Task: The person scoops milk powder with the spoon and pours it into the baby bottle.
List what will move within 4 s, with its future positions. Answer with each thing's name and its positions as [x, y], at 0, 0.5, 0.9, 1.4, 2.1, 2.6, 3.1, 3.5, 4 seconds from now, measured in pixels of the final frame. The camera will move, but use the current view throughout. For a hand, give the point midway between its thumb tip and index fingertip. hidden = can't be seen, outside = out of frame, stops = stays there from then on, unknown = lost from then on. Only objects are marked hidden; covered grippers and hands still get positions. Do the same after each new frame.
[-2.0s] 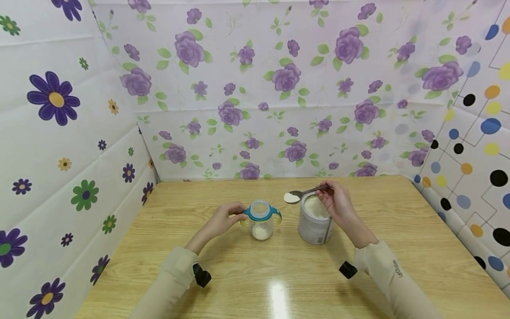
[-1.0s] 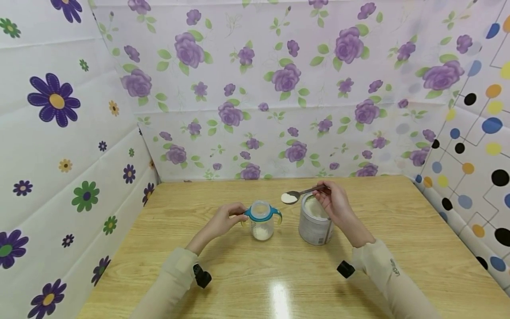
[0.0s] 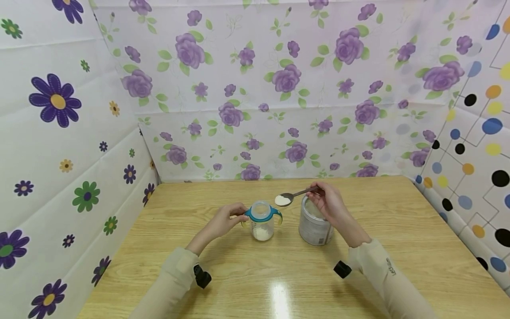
dark brown spoon: [295, 195] [293, 195] [290, 195] [288, 197] [283, 196] [279, 195] [274, 199] [271, 201] [270, 203]
right hand: [310, 183] [307, 183] [304, 184] [303, 184] [298, 184] [293, 185] [285, 187] [279, 190] [276, 195]

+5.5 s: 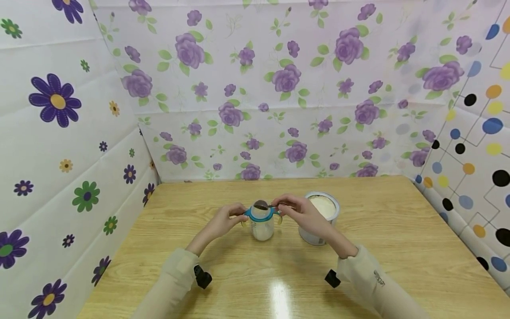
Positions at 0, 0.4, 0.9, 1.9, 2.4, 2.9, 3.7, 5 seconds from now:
dark brown spoon: [266, 206] [268, 205] [270, 202] [278, 195] [281, 195] [284, 197] [288, 198] [297, 197]
right hand: [272, 203] [274, 200] [281, 193] [292, 184] [296, 183] [299, 182] [302, 183] [311, 181]

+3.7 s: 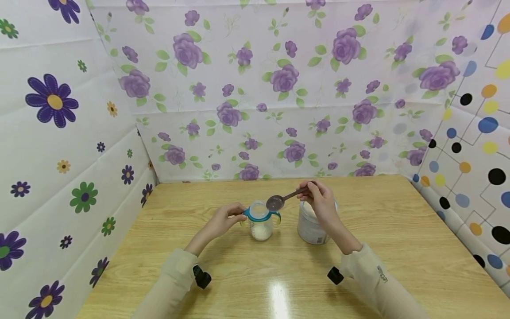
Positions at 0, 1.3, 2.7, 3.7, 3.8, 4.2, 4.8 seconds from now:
dark brown spoon: [286, 198] [295, 197] [307, 196] [314, 195] [316, 195] [319, 194] [323, 195]
right hand: [300, 183] [309, 180] [320, 180] [328, 178] [329, 178] [331, 177] [335, 176]

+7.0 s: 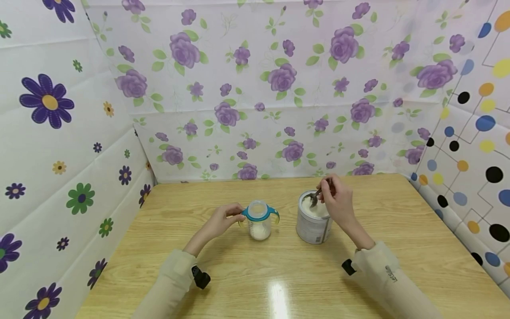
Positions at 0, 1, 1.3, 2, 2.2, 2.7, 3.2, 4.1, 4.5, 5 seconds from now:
right hand: [316, 182] [325, 182] [330, 182] [336, 184] [337, 184] [337, 183] [336, 183] [331, 181] stops

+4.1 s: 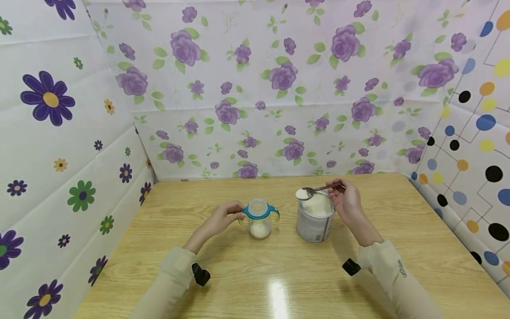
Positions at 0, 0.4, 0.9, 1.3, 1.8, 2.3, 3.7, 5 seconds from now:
dark brown spoon: [316, 190] [315, 190] [313, 189] [309, 190] [306, 188] [302, 189] [296, 190] [286, 191]
right hand: [332, 180] [329, 180] [328, 179] [324, 178] [320, 178] [317, 177] [309, 177] [301, 179]

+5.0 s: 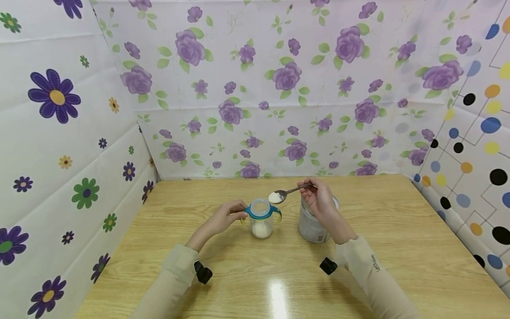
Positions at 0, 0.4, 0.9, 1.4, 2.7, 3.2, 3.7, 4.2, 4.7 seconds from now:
dark brown spoon: [289, 191] [288, 193] [283, 193] [277, 194] [267, 203] [268, 202] [270, 201] [275, 198] [278, 195]
right hand: [304, 179] [302, 180] [296, 180] [290, 181] [272, 195] [275, 192] [281, 189] [287, 184] [297, 180]

